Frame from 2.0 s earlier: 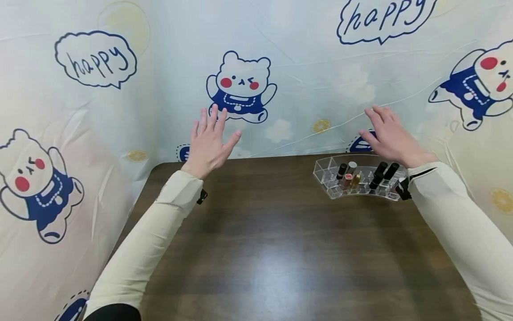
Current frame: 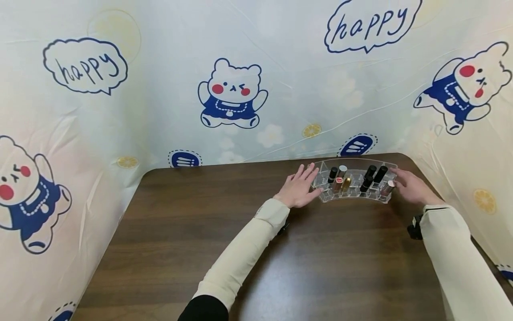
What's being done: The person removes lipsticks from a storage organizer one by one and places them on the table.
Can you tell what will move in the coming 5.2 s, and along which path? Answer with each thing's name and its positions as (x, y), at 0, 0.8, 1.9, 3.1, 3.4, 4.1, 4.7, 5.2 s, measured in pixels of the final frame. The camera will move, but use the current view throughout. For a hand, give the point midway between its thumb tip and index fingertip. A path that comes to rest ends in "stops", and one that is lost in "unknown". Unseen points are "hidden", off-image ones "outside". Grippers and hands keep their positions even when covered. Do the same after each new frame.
clear acrylic lipstick organizer: (353, 179) (353, 179) (349, 181) (328, 182) (321, 183) (305, 185) (296, 187) (291, 188)
black lipstick: (380, 175) (380, 175) (376, 177) (353, 178) (345, 179) (329, 181) (320, 181) (314, 182)
black lipstick: (370, 172) (371, 172) (367, 174) (343, 176) (336, 176) (319, 179) (311, 179) (304, 180)
right hand: (384, 175) (388, 174) (382, 176) (357, 178) (350, 178) (332, 180) (324, 182) (318, 183)

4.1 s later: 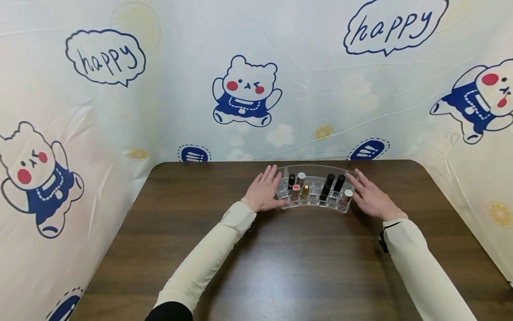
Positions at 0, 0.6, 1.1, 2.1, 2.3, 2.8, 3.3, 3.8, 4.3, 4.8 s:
clear acrylic lipstick organizer: (314, 187) (305, 188) (300, 189) (289, 195) (288, 196) (283, 202) (281, 205) (279, 208) (277, 213) (276, 218)
black lipstick: (339, 184) (330, 183) (324, 185) (313, 191) (312, 192) (308, 197) (306, 201) (305, 204) (302, 210) (303, 215)
black lipstick: (329, 181) (321, 181) (314, 182) (304, 188) (302, 189) (298, 195) (297, 198) (294, 202) (292, 207) (292, 213)
left hand: (278, 187) (268, 189) (262, 191) (251, 195) (250, 196) (246, 201) unknown
right hand: (343, 183) (333, 184) (327, 185) (317, 190) (316, 191) (313, 196) unknown

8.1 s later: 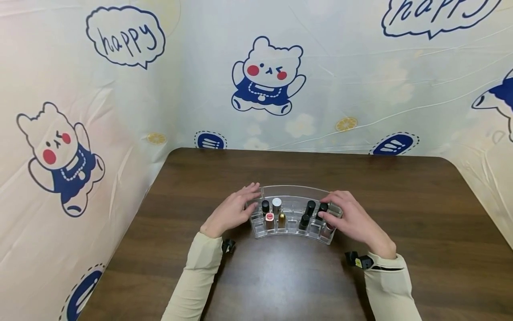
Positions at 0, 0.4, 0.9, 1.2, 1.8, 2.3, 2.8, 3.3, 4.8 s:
black lipstick: (322, 210) (322, 210) (322, 211) (322, 211) (322, 211) (324, 210) (324, 209) (325, 207) (308, 210)
right hand: (314, 210) (313, 210) (313, 211) (312, 211) (312, 210) (314, 208) (315, 207) (317, 204) (299, 207)

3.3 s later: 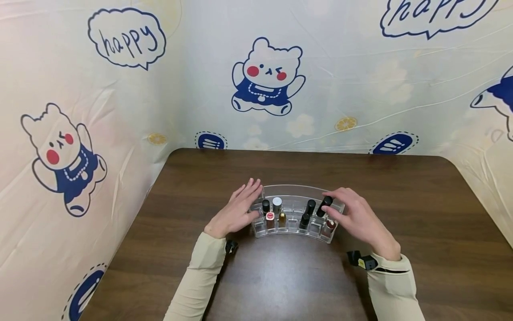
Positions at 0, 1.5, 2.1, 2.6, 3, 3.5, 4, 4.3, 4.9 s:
black lipstick: (325, 206) (308, 209) (295, 210) (283, 218) (276, 226) (272, 235) (264, 241) stops
right hand: (317, 203) (299, 206) (286, 207) (273, 216) (265, 224) (261, 233) (254, 241) stops

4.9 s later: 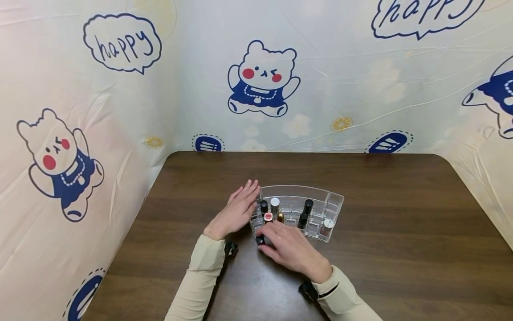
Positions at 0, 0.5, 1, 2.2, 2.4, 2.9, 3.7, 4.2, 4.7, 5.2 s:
right hand: (250, 242) (249, 241) (250, 241) (262, 225) (277, 214) (305, 198) (302, 204) stops

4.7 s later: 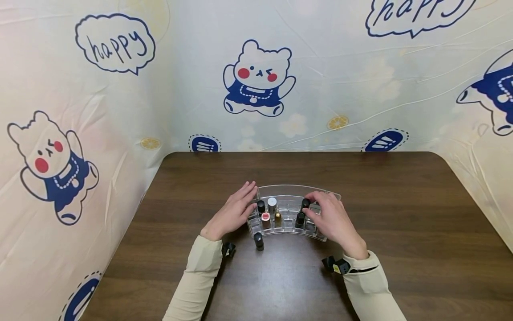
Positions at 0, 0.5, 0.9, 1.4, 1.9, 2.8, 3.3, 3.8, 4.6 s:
black lipstick: (305, 206) (306, 206) (306, 206) (308, 203) (311, 199) (310, 198) (305, 202) (296, 208) (280, 223)
right hand: (297, 205) (297, 206) (299, 205) (300, 201) (304, 197) (303, 195) (298, 199) (288, 205) (271, 222)

